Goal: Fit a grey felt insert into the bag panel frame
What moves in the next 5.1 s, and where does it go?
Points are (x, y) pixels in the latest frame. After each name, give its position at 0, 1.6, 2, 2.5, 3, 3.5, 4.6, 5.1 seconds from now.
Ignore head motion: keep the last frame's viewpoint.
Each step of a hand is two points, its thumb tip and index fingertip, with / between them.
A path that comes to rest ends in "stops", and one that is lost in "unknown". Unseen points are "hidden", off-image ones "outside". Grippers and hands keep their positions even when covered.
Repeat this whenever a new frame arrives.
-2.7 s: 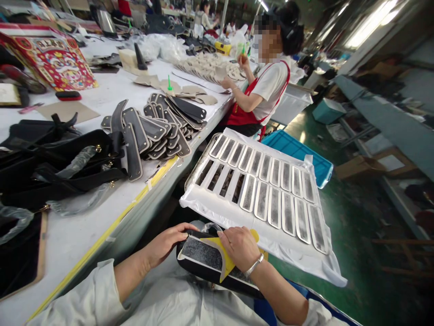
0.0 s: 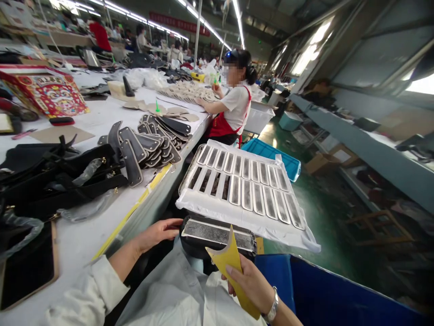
yellow plastic scraper: (234, 269) (182, 259) (180, 254) (187, 251) (193, 251) (196, 253) (209, 256) (248, 215)
black handbag with grey felt insert: (217, 238) (217, 239) (220, 238) (222, 237) (226, 237) (228, 241) (228, 240) (217, 242)
left hand: (180, 232)/(186, 221) (172, 209)/(192, 210) (181, 206)/(198, 211) (188, 209)/(199, 215) (196, 211)/(201, 217) (209, 218)/(200, 220) (187, 211)/(191, 212) (200, 214)/(201, 217)
right hand: (225, 265)/(225, 264) (185, 240)/(178, 251) (187, 241)/(177, 251) (192, 240)/(182, 253) (197, 239)/(184, 253) (195, 242)/(189, 252) (208, 274)/(203, 269) (258, 222)/(256, 220)

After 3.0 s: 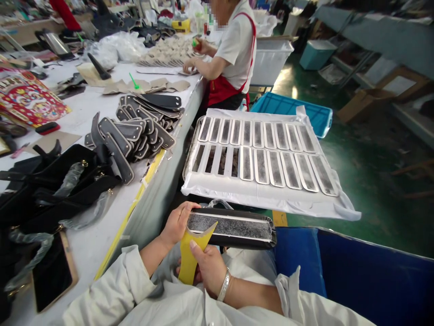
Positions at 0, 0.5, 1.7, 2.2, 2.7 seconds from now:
yellow plastic scraper: (192, 252) (197, 251) (205, 263) (261, 194) (241, 191)
black handbag with grey felt insert: (231, 229) (235, 232) (235, 231) (222, 235) (230, 222)
left hand: (190, 205)/(200, 209) (208, 209)/(199, 213) (179, 207)/(188, 204) (196, 207)/(201, 207) (198, 205)/(203, 204)
right hand: (192, 240)/(185, 252) (193, 241)/(190, 249) (201, 292)/(201, 277) (274, 201)/(271, 198) (242, 197)/(243, 191)

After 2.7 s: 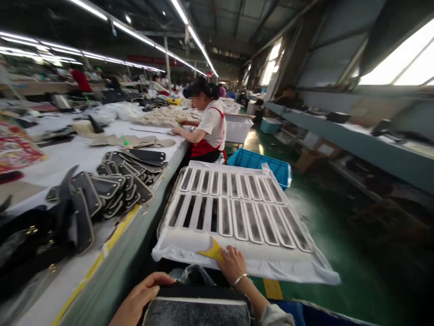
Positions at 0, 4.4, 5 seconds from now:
black handbag with grey felt insert: (197, 309) (199, 279) (197, 280)
right hand: (216, 260)/(218, 250) (247, 315)/outside (247, 316)/outside

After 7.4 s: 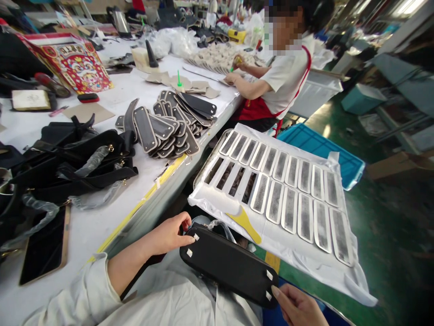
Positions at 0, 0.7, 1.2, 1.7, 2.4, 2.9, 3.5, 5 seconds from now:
black handbag with grey felt insert: (227, 239) (229, 246) (235, 249) (235, 253) (238, 249) (236, 261) (228, 253) (228, 252)
left hand: (194, 239)/(190, 230) (254, 308)/(268, 268) (255, 295)/(273, 272) (258, 295)/(270, 274) (252, 294)/(257, 257) (194, 237)/(183, 244) (189, 239)/(181, 245) (190, 241)/(188, 232)
right hand: (272, 287)/(283, 308) (279, 296)/(284, 312) (281, 301)/(284, 313) (281, 301)/(286, 317) (277, 296)/(283, 298) (215, 279)/(224, 244) (194, 268)/(201, 231) (194, 260)/(193, 238)

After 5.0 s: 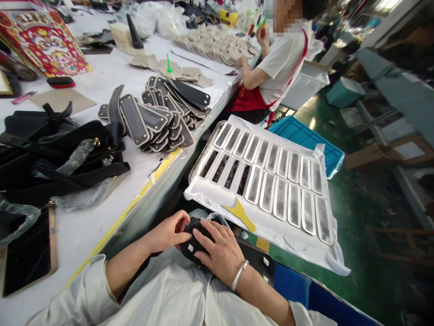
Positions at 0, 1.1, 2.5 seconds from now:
black handbag with grey felt insert: (229, 243) (234, 241) (223, 262)
left hand: (191, 235)/(189, 226) (210, 242)/(217, 226) (209, 245)/(212, 226)
right hand: (197, 253)/(194, 231) (269, 272)/(262, 255) (257, 264)/(261, 241)

